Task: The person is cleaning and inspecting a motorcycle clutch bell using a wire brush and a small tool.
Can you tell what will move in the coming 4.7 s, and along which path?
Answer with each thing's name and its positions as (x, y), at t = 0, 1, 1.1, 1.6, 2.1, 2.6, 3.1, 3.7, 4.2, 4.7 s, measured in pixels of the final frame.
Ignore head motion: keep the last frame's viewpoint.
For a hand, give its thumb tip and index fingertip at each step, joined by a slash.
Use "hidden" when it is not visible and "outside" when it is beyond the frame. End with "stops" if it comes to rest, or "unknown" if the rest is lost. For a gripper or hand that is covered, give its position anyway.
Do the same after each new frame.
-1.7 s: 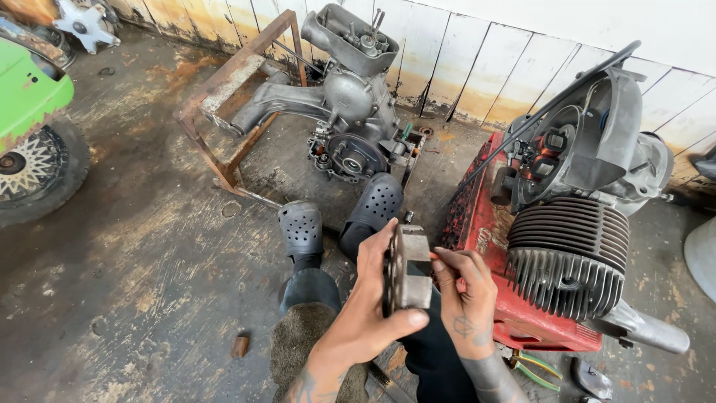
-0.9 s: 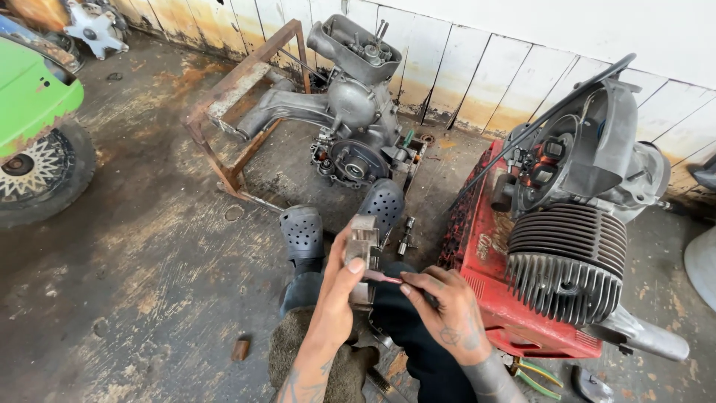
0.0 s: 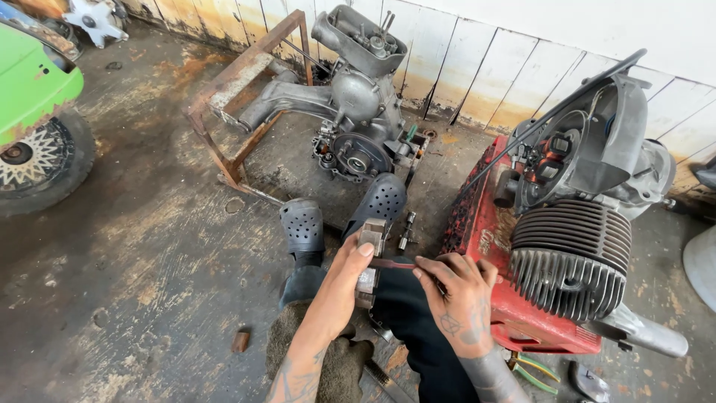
perforated metal clutch bell: (369, 263) (355, 260) (345, 258) (285, 260) (349, 273) (324, 396) outside outside outside outside
small red-handled brush: (405, 265) (411, 274) (404, 288) (413, 268) (419, 290) (402, 383) outside (382, 394) (393, 358) (365, 258)
left hand: (363, 248)/(376, 230) (353, 251)/(354, 227) (344, 252)/(340, 226) (271, 252)/(290, 234) (339, 262)/(349, 230) (260, 382)/(332, 347) outside outside outside/(260, 400) outside
right hand: (416, 272)/(418, 261) (427, 278)/(422, 266) (421, 286)/(416, 276) (427, 270)/(425, 260) (430, 291)/(424, 278) (419, 390)/(427, 375) outside (393, 394)/(397, 381) (407, 362)/(415, 349) (376, 272)/(372, 263)

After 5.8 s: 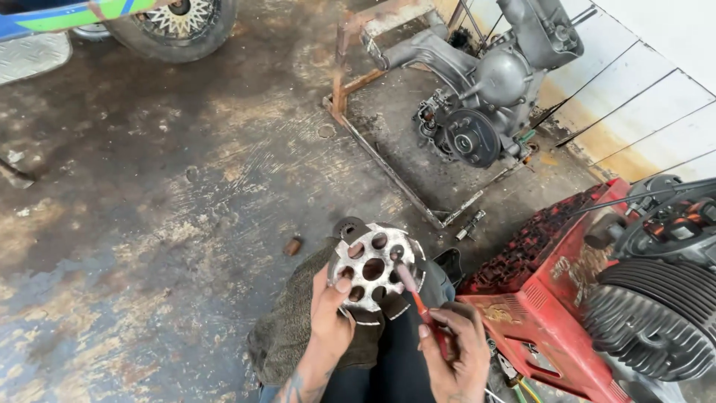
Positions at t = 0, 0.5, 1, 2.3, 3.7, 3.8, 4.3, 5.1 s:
perforated metal clutch bell: (375, 271) (393, 284) (404, 291) (410, 292) (412, 291) (415, 297) (416, 294) (418, 305)
small red-handled brush: (422, 308) (439, 299) (437, 311) (438, 325) (445, 321) (456, 315) (454, 315) (442, 317)
left hand: (345, 287)/(361, 250) (361, 294)/(383, 256) (362, 288)/(393, 276) (371, 295)/(390, 262) (371, 290)/(393, 265) (379, 296)/(404, 261) (379, 293)/(401, 263) (385, 305)/(415, 269)
right hand: (423, 332)/(431, 315) (448, 320)/(452, 310) (447, 333)/(453, 329) (442, 341)/(450, 336) (450, 339)/(458, 336) (462, 338)/(469, 333) (461, 336)/(468, 331) (449, 337)/(454, 330)

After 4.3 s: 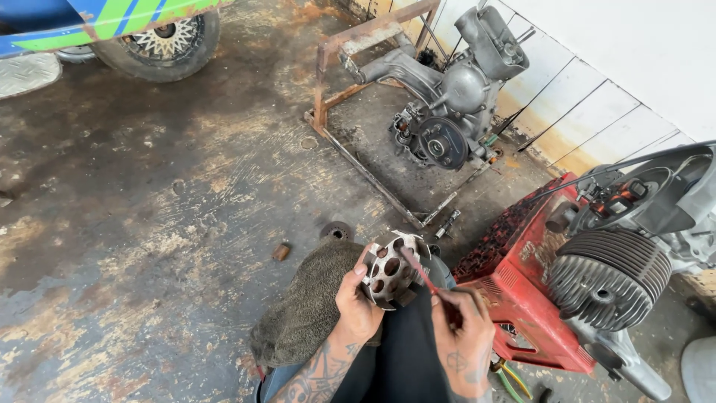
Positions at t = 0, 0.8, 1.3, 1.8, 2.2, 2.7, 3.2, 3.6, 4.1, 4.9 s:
small red-handled brush: (428, 283) (418, 286) (412, 292) (414, 288) (414, 284) (416, 285) (420, 290) (435, 284) (427, 284) (424, 288)
left hand: (361, 269)/(380, 243) (366, 274)/(393, 244) (371, 275)/(397, 243) (379, 271)/(404, 244) (377, 269)/(397, 246) (376, 266)/(402, 241) (376, 265)/(403, 241) (382, 269)/(411, 244) stops
right hand: (436, 301)/(441, 296) (425, 303)/(430, 296) (420, 309)/(425, 303) (419, 305)/(424, 300) (419, 300)/(424, 295) (422, 302)/(427, 297) (425, 308)/(430, 302) (440, 297)/(446, 294) (432, 298)/(437, 292) (429, 300)/(436, 295)

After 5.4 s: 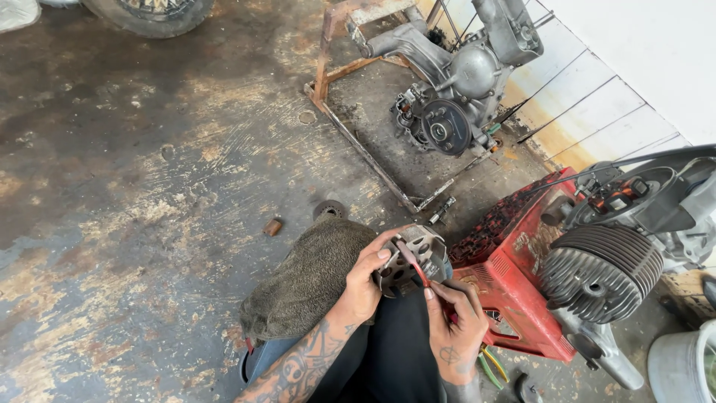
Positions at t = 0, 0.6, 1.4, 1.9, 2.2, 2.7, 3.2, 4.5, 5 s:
perforated metal clutch bell: (411, 261) (407, 260) (417, 271) (429, 271) (429, 272) (433, 272) (428, 270) (412, 278) (408, 273)
small red-handled brush: (423, 276) (420, 298) (449, 299) (457, 298) (467, 297) (478, 289) (472, 292) (461, 289) (459, 300)
left hand: (384, 255)/(412, 231) (377, 250)/(406, 227) (400, 270)/(426, 246) (418, 284)/(435, 257) (419, 285)/(435, 257) (433, 283)/(443, 253) (430, 273)/(446, 241) (386, 267)/(427, 247) (378, 260)/(416, 243)
right hand: (427, 293)/(433, 288) (426, 313)/(429, 308) (456, 311)/(463, 307) (462, 310)/(471, 304) (472, 304)/(482, 302) (487, 305)/(499, 300) (477, 300)/(487, 297) (472, 312)/(469, 304) (470, 319)/(473, 308)

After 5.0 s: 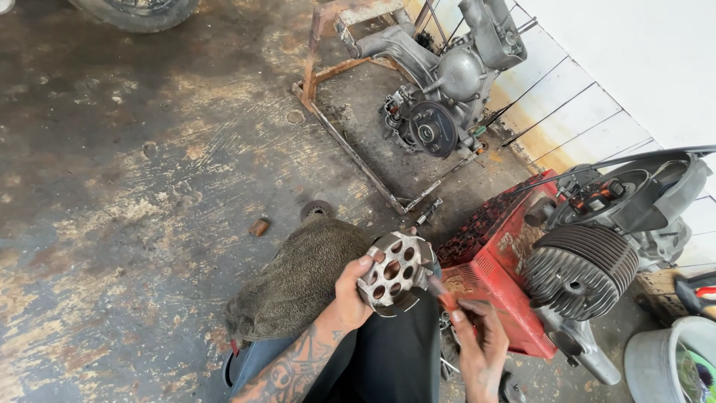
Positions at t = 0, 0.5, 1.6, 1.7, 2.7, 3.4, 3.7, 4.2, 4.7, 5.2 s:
perforated metal clutch bell: (395, 273) (407, 274) (404, 273) (403, 273) (384, 264) (372, 248) (348, 210) (310, 200) (296, 205) (315, 168)
small red-handled brush: (446, 299) (443, 292) (436, 311) (437, 306) (414, 298) (412, 255) (390, 220) (361, 220) (389, 168) (401, 162)
left hand: (365, 261)/(403, 244) (409, 305)/(416, 243) (398, 295)/(414, 242) (399, 295)/(413, 242) (353, 257)/(371, 253) (331, 225)/(368, 220) (296, 180)/(359, 161) (221, 150)/(299, 139) (195, 170)/(304, 140) (264, 131)/(309, 123)
right hand: (456, 318)/(460, 307) (448, 301)/(457, 295) (444, 319)/(448, 316) (446, 319)/(451, 314) (420, 309)/(426, 300) (420, 269)/(426, 256) (401, 232)/(409, 219) (370, 229)/(381, 215) (399, 183)/(415, 166) (414, 171)/(422, 156)

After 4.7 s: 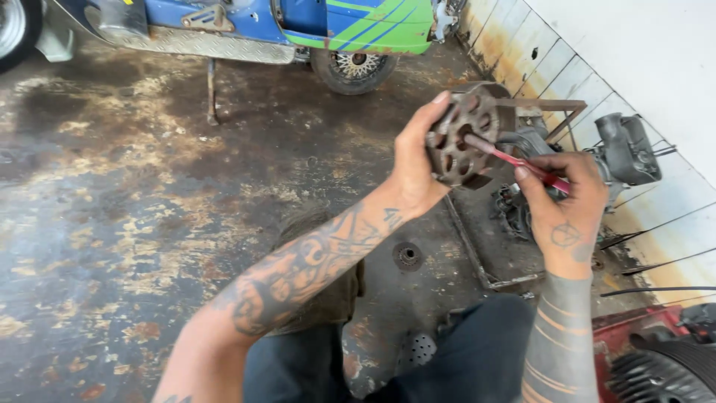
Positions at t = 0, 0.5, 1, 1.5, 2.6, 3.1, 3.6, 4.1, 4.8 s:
perforated metal clutch bell: (470, 135) (460, 160) (458, 167) (446, 158) (438, 102) (432, 113) (434, 125) (455, 116) (450, 112)
small red-handled brush: (517, 162) (518, 196) (535, 183) (494, 160) (472, 127) (472, 136) (474, 146) (488, 137) (494, 132)
left hand: (441, 98)/(487, 107) (439, 127)/(468, 131) (438, 133)/(463, 143) (415, 131)/(443, 134) (412, 69)/(440, 76) (404, 84)/(427, 93) (402, 97)/(430, 102) (433, 86)/(451, 95) (429, 83)/(456, 93)
right hand: (521, 174)/(537, 166) (527, 205)/(538, 196) (548, 176)/(551, 169) (503, 164)/(517, 156) (479, 135)/(490, 131) (479, 147)/(487, 144) (482, 156)/(490, 153) (495, 145)/(502, 143) (502, 142)/(507, 137)

